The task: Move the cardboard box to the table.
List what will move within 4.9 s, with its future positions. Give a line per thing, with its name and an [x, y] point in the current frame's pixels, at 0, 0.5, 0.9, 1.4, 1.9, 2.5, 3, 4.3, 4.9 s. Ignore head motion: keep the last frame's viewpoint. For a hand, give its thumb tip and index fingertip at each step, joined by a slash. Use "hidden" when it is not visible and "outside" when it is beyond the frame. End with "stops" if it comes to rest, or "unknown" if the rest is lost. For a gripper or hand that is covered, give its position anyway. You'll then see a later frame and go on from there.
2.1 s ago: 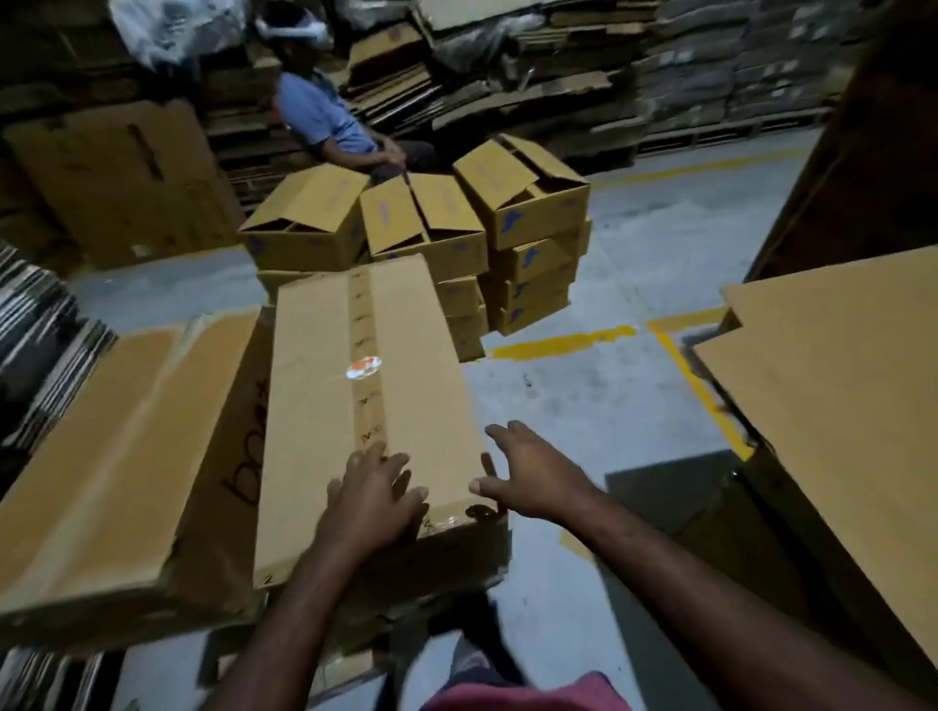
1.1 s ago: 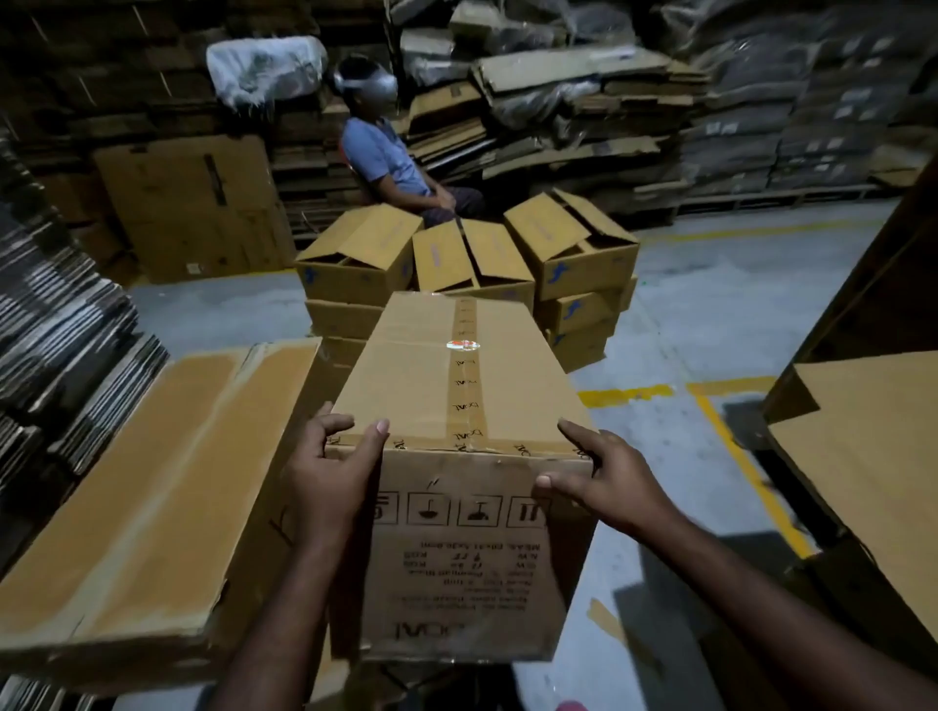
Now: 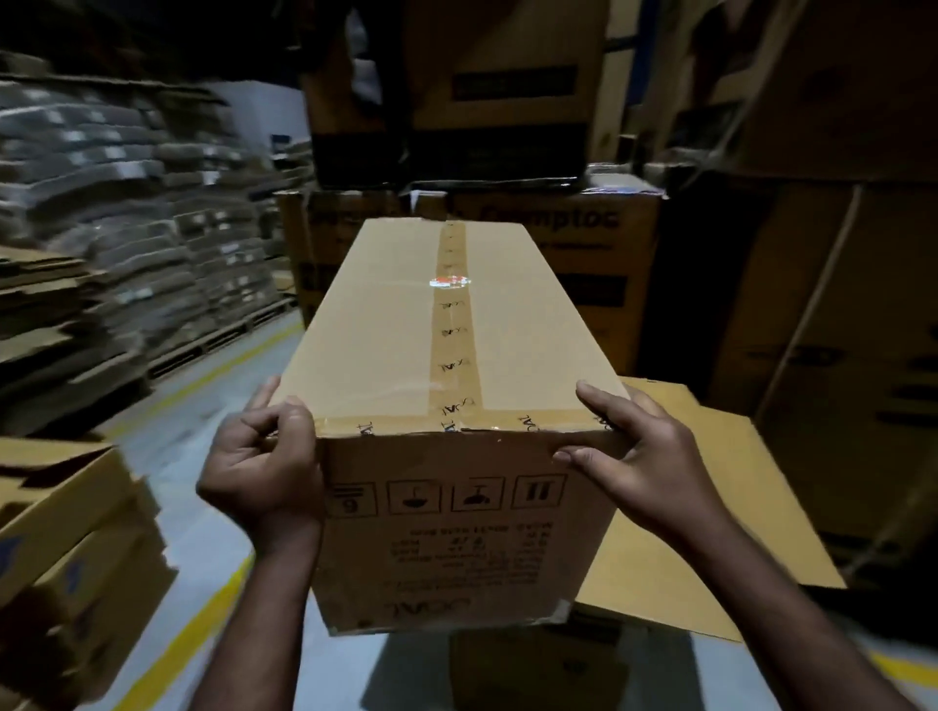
long taped cardboard box: [454, 418] [502, 394] [521, 389] [507, 362] [517, 358] [506, 353] [501, 358] [503, 400] [503, 404]
red tape dispenser with clear tape roll: hidden hidden hidden hidden [682, 361] [651, 399] [745, 248] [651, 187] [675, 197]
left hand: [287, 402]/[303, 414] [368, 338]/[380, 353] [567, 383]/[534, 345] [626, 383]/[606, 347] [665, 402]/[684, 340] [701, 379]/[687, 340] [678, 386]/[677, 339] [554, 367]/[509, 363] [548, 398]/[538, 348]
right hand: [565, 456]/[578, 382] [606, 363]/[615, 321] [627, 368]/[609, 337] [630, 346]/[607, 327] [691, 380]/[681, 383] [617, 444]/[613, 449] [700, 350]/[727, 315] [615, 329]/[653, 301] [619, 334]/[663, 298]

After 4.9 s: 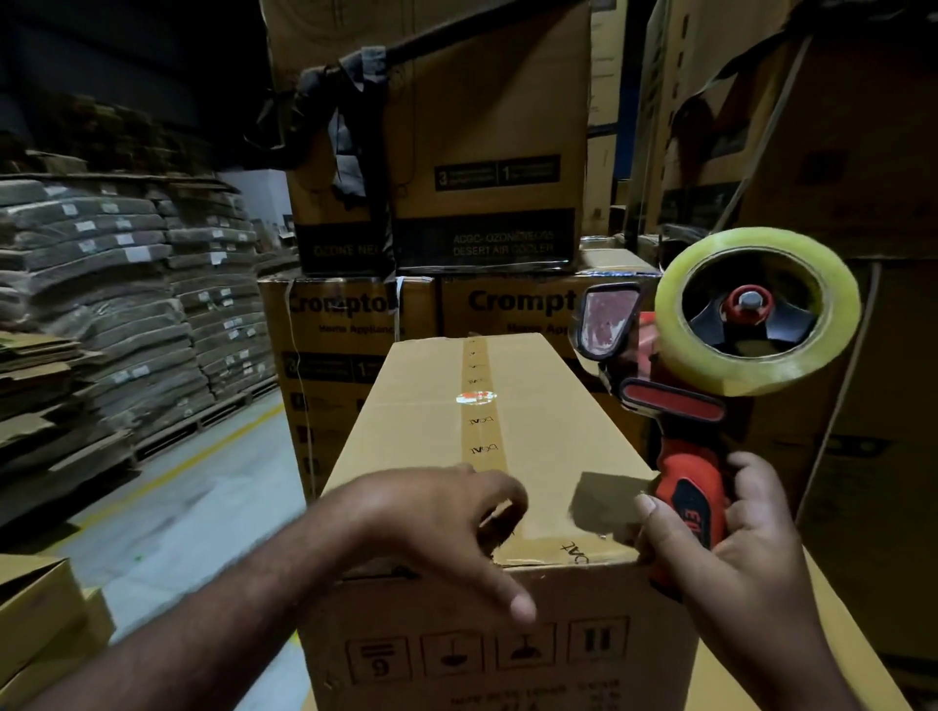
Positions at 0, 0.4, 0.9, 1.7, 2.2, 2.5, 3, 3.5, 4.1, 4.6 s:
long taped cardboard box: [495, 535] [528, 525] [551, 531] [550, 533] [555, 512] stops
red tape dispenser with clear tape roll: [711, 374] [752, 361] [929, 384] [909, 381] [820, 366] [717, 321] [409, 250] [428, 266] [443, 284] [428, 295]
left hand: [539, 600]/[529, 498] [644, 527]/[592, 504] [747, 506]/[672, 456] [712, 528]/[725, 478] [693, 442]/[688, 442] [600, 369]/[626, 385] [480, 280]/[504, 309] [458, 315]/[459, 316] [455, 318]/[459, 320] [439, 327]/[440, 326]
right hand: [634, 503]/[691, 452] [659, 480]/[705, 449] [775, 480]/[824, 427] [789, 472]/[840, 425] [766, 493]/[816, 429] [721, 477]/[744, 408] [518, 353]/[545, 306] [505, 347]/[511, 292] [493, 351]/[502, 306] [484, 358]/[488, 316]

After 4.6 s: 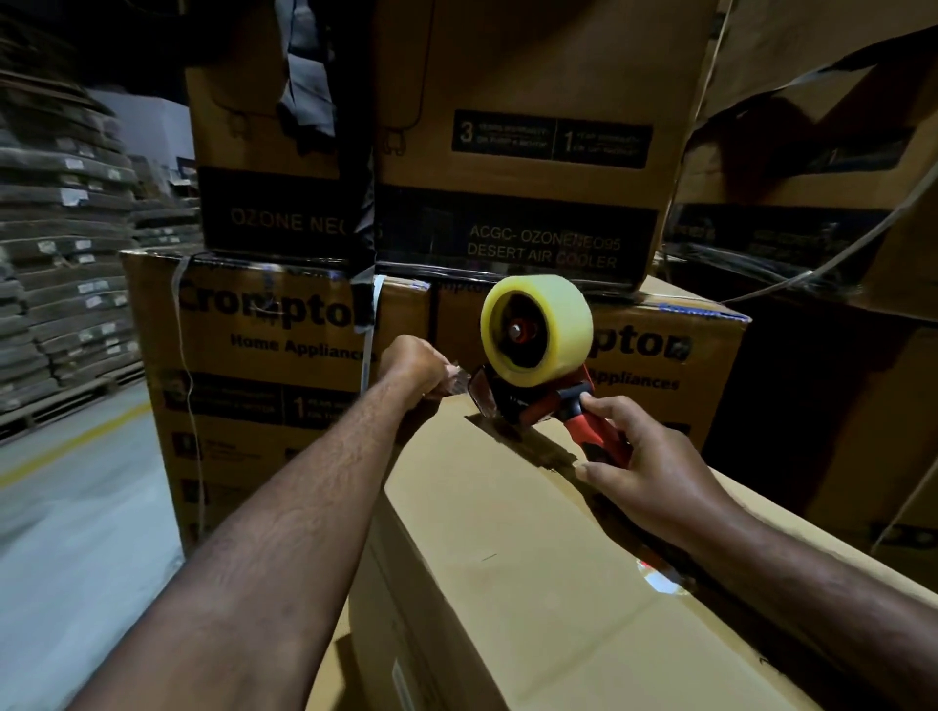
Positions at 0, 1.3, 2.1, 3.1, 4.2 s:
red tape dispenser with clear tape roll: [538, 369] [529, 387] [695, 490] [900, 622] outside
left hand: [451, 371]/[450, 368] [474, 394]/[453, 413] [484, 394]/[467, 401] [589, 480]/[567, 451] outside
right hand: [574, 464]/[583, 387] [583, 476]/[570, 396] [803, 660]/[767, 503] outside outside

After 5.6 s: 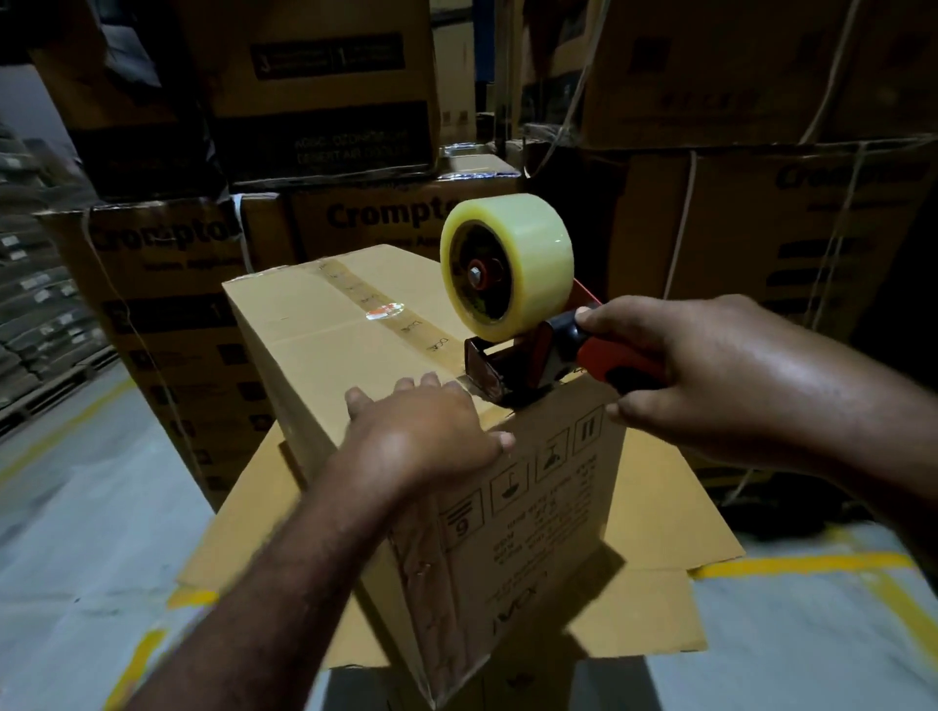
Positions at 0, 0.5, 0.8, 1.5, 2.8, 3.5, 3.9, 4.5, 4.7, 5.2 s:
long taped cardboard box: [425, 447] [438, 454] [444, 440] [439, 452] [437, 452] [434, 445] [419, 447] [428, 434] [431, 441] [429, 424]
red tape dispenser with clear tape roll: [525, 315] [565, 326] [601, 347] [725, 478] [766, 516] [713, 355] [600, 302] [524, 281] [518, 274] [480, 277]
left hand: [513, 431]/[460, 406] [545, 429]/[492, 351] [540, 436]/[507, 371] [528, 436]/[519, 391] [559, 467]/[540, 419] [435, 430]/[415, 387] [472, 358]/[436, 367] [469, 325]/[455, 338] [431, 341]/[426, 359] [353, 382]/[375, 389]
right hand: [599, 402]/[566, 294] [620, 429]/[599, 323] [662, 467]/[641, 350] [784, 624]/[774, 491] [819, 662]/[804, 518] [770, 551]/[781, 387] [629, 441]/[648, 323] [542, 390]/[561, 307] [537, 364]/[554, 291] [515, 370]/[519, 291]

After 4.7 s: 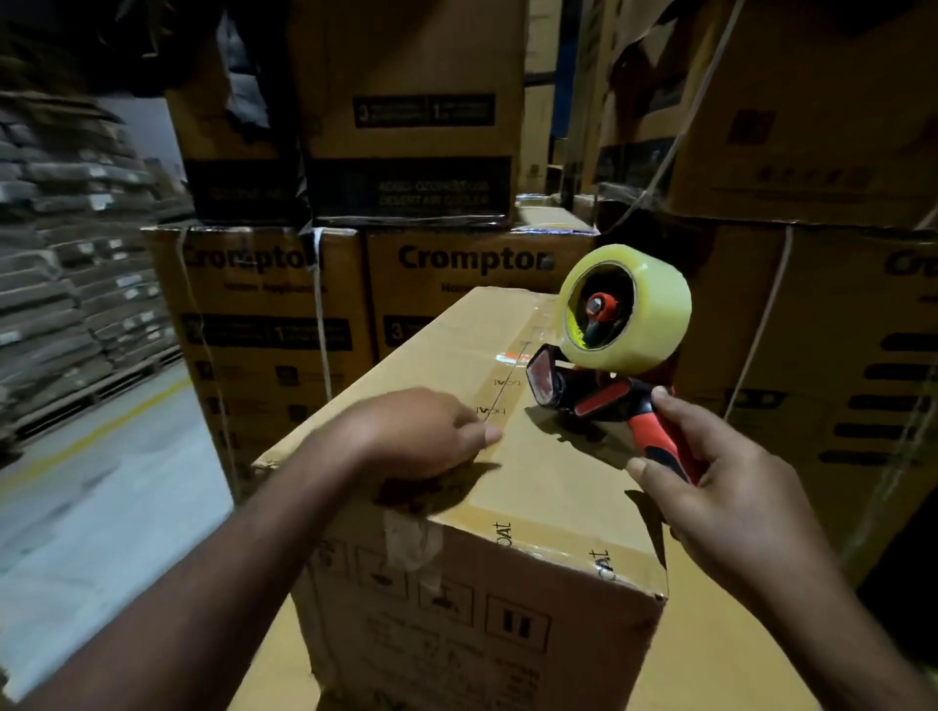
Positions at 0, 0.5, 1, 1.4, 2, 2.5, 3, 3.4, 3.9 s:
long taped cardboard box: [476, 506] [479, 490] [501, 472] [512, 469] stops
red tape dispenser with clear tape roll: [616, 355] [573, 354] [513, 361] [468, 322] [402, 298] [337, 300] [322, 330] [295, 354] [292, 363]
left hand: [505, 415]/[493, 429] [420, 454]/[438, 459] [390, 458]/[313, 409] [307, 355]/[380, 388] [325, 346]/[348, 356] [284, 372]/[293, 368] [250, 364]/[262, 369] [240, 395]/[234, 392] [235, 409]/[236, 406]
right hand: [629, 462]/[656, 380] [605, 467]/[616, 375] [560, 486]/[555, 379] [533, 480]/[528, 351] [468, 466]/[473, 349] [425, 448]/[417, 336] [378, 426]/[373, 345] [366, 447]/[353, 359] [368, 458]/[352, 371]

